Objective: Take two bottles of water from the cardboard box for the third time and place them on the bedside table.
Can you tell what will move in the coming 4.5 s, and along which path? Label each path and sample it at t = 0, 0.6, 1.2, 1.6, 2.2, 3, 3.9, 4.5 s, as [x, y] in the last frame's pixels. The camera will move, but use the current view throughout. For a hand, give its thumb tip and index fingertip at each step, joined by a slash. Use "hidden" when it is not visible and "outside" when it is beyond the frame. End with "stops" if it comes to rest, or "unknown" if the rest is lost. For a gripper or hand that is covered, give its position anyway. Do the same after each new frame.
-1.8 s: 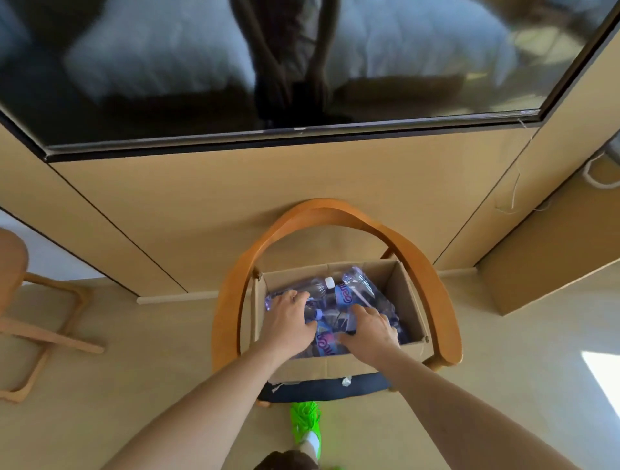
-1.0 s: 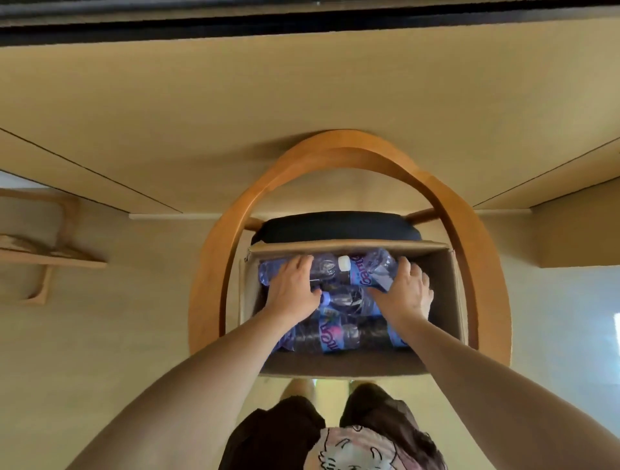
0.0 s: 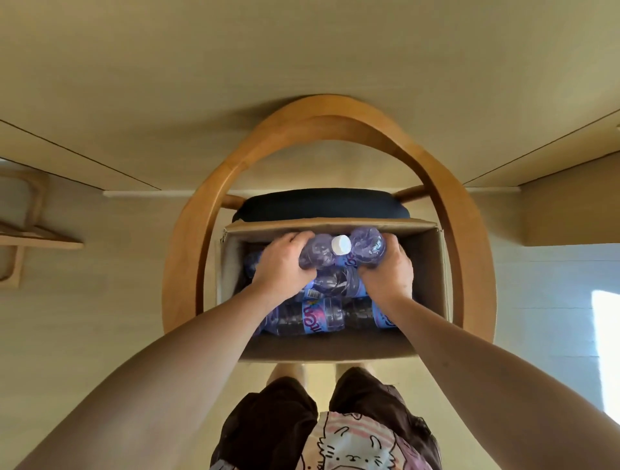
clear water bottle with white cap: [308, 253] [289, 184] outside hidden hidden hidden hidden hidden
clear water bottle with white cap: [372, 254] [390, 227] [230, 270] hidden hidden hidden hidden hidden
left hand: [316, 267]/[310, 235] [325, 189]/[304, 159] outside unknown
right hand: [360, 267]/[374, 241] [346, 193]/[387, 170] [92, 238]/[153, 155] outside unknown

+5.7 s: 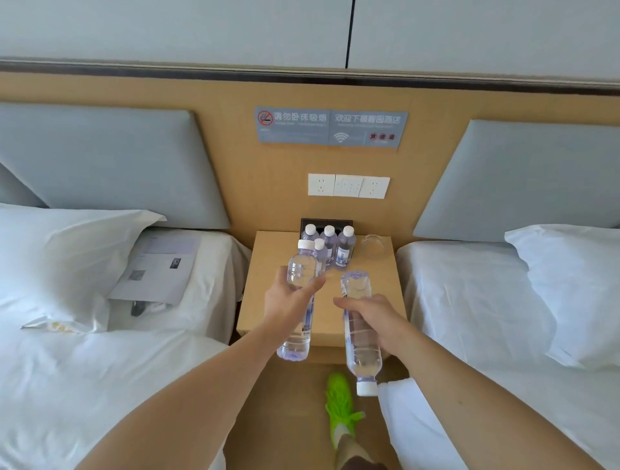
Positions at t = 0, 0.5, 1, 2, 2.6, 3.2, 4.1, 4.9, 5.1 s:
clear water bottle with white cap: [299, 301] [315, 271] [304, 276] [316, 276] [327, 264] [323, 254] [320, 260] stops
clear water bottle with white cap: [361, 331] [363, 282] [343, 267] [337, 252] [335, 245] stops
left hand: [324, 274]/[299, 271] [328, 272]/[315, 261] [314, 287]/[306, 270] [323, 287]/[316, 270] [328, 278]/[318, 270] [285, 297]/[283, 284] [279, 289]/[281, 276] [302, 241]/[300, 234] [328, 222]/[330, 215]
right hand: [329, 300]/[344, 303] [350, 283]/[353, 281] [332, 264]/[338, 263] [336, 229]/[340, 241] [323, 260]/[327, 253] [323, 253]/[325, 250] [323, 251]/[327, 251] [334, 237]/[338, 236] [347, 238]/[358, 233]

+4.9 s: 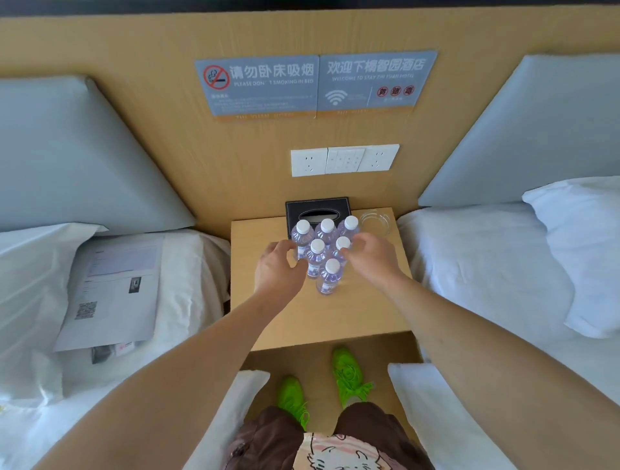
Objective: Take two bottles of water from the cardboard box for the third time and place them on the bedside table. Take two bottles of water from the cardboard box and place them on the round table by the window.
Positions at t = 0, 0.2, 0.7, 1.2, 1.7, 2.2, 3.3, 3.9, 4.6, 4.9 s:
left hand: [301, 258]/[296, 245] [337, 235]/[336, 220] outside unknown
right hand: [343, 247]/[347, 242] [366, 257]/[377, 242] outside unknown

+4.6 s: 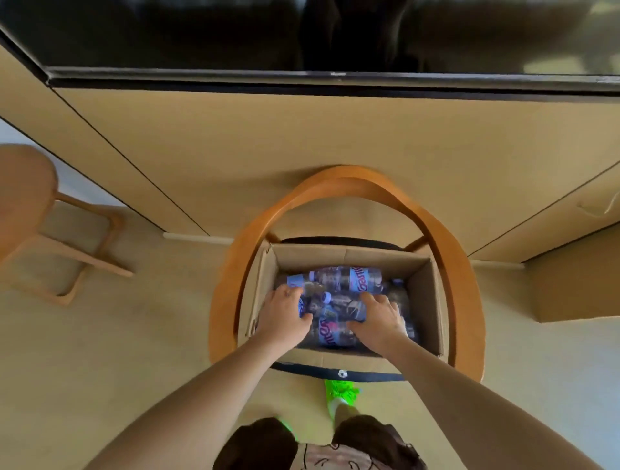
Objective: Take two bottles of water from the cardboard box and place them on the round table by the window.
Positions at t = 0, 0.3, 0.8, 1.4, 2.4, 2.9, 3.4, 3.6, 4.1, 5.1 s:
water bottle with blue cap and blue label: [291, 308] [291, 308] [288, 305] [288, 308] [346, 242] [400, 199] outside outside hidden hidden
water bottle with blue cap and colorful label: [349, 307] [349, 307] [350, 305] [349, 307] [387, 247] [450, 245] outside outside hidden hidden
left hand: [311, 311]/[302, 289] [316, 309]/[307, 288] [303, 318]/[290, 291] [302, 313]/[289, 295] [369, 221]/[361, 223] [450, 161]/[434, 196] outside unknown
right hand: [347, 320]/[361, 292] [343, 316]/[354, 294] [340, 313]/[356, 291] [331, 311]/[353, 290] [400, 229]/[401, 225] [515, 187]/[471, 209] outside unknown

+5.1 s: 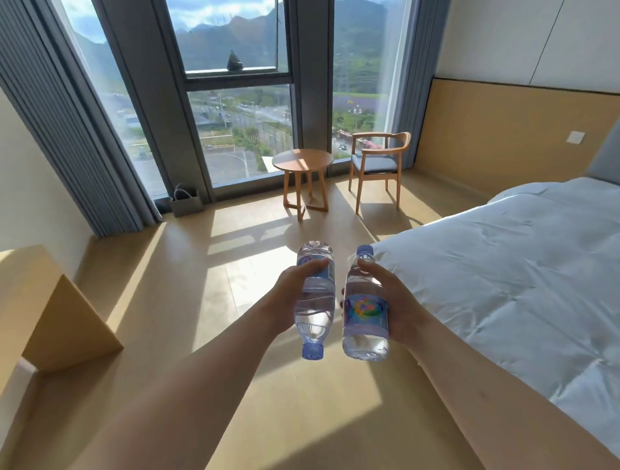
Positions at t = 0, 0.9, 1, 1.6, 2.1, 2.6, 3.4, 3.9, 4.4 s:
water bottle with blue cap and blue label: [314, 298] [314, 171] [311, 165] [299, 139] [302, 127] [298, 127] [294, 123] [295, 129] [291, 141]
water bottle with blue cap and colorful label: [365, 304] [339, 164] [332, 158] [316, 137] [317, 124] [310, 124] [304, 120] [307, 128] [302, 135]
left hand: [330, 265]/[330, 277] [322, 155]/[321, 164] [318, 149]/[317, 158] [306, 127]/[305, 138] [307, 120]/[306, 127] [303, 120]/[302, 127] [298, 119]/[297, 125] [299, 126]/[298, 134] [292, 142]/[289, 143]
right hand: [354, 265]/[352, 279] [334, 149]/[333, 158] [328, 145]/[327, 152] [311, 127]/[312, 136] [313, 116]/[314, 123] [308, 118]/[307, 123] [302, 116]/[302, 118] [305, 123]/[306, 128] [301, 137]/[303, 134]

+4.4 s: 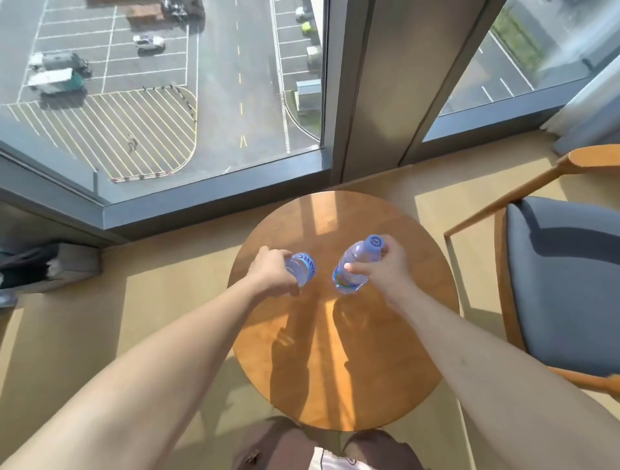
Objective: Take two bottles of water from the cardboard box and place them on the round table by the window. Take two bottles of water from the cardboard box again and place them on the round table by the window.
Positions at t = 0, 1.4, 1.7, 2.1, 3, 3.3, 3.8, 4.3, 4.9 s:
water bottle with blue cap and blue label: [296, 269] [291, 250] [291, 253] [289, 253] [292, 261] [292, 261] hidden hidden hidden
water bottle with blue cap and colorful label: [356, 265] [328, 251] [321, 252] [319, 252] [322, 261] [322, 261] hidden hidden hidden
left hand: [299, 292]/[292, 255] [292, 262]/[294, 234] [287, 263]/[294, 241] [291, 264]/[293, 239] [252, 223]/[238, 185] [171, 256]/[128, 208] outside unknown
right hand: [348, 276]/[363, 253] [321, 260]/[326, 234] [316, 263]/[320, 236] [311, 264]/[317, 236] [292, 240]/[300, 192] [218, 268]/[203, 200] outside unknown

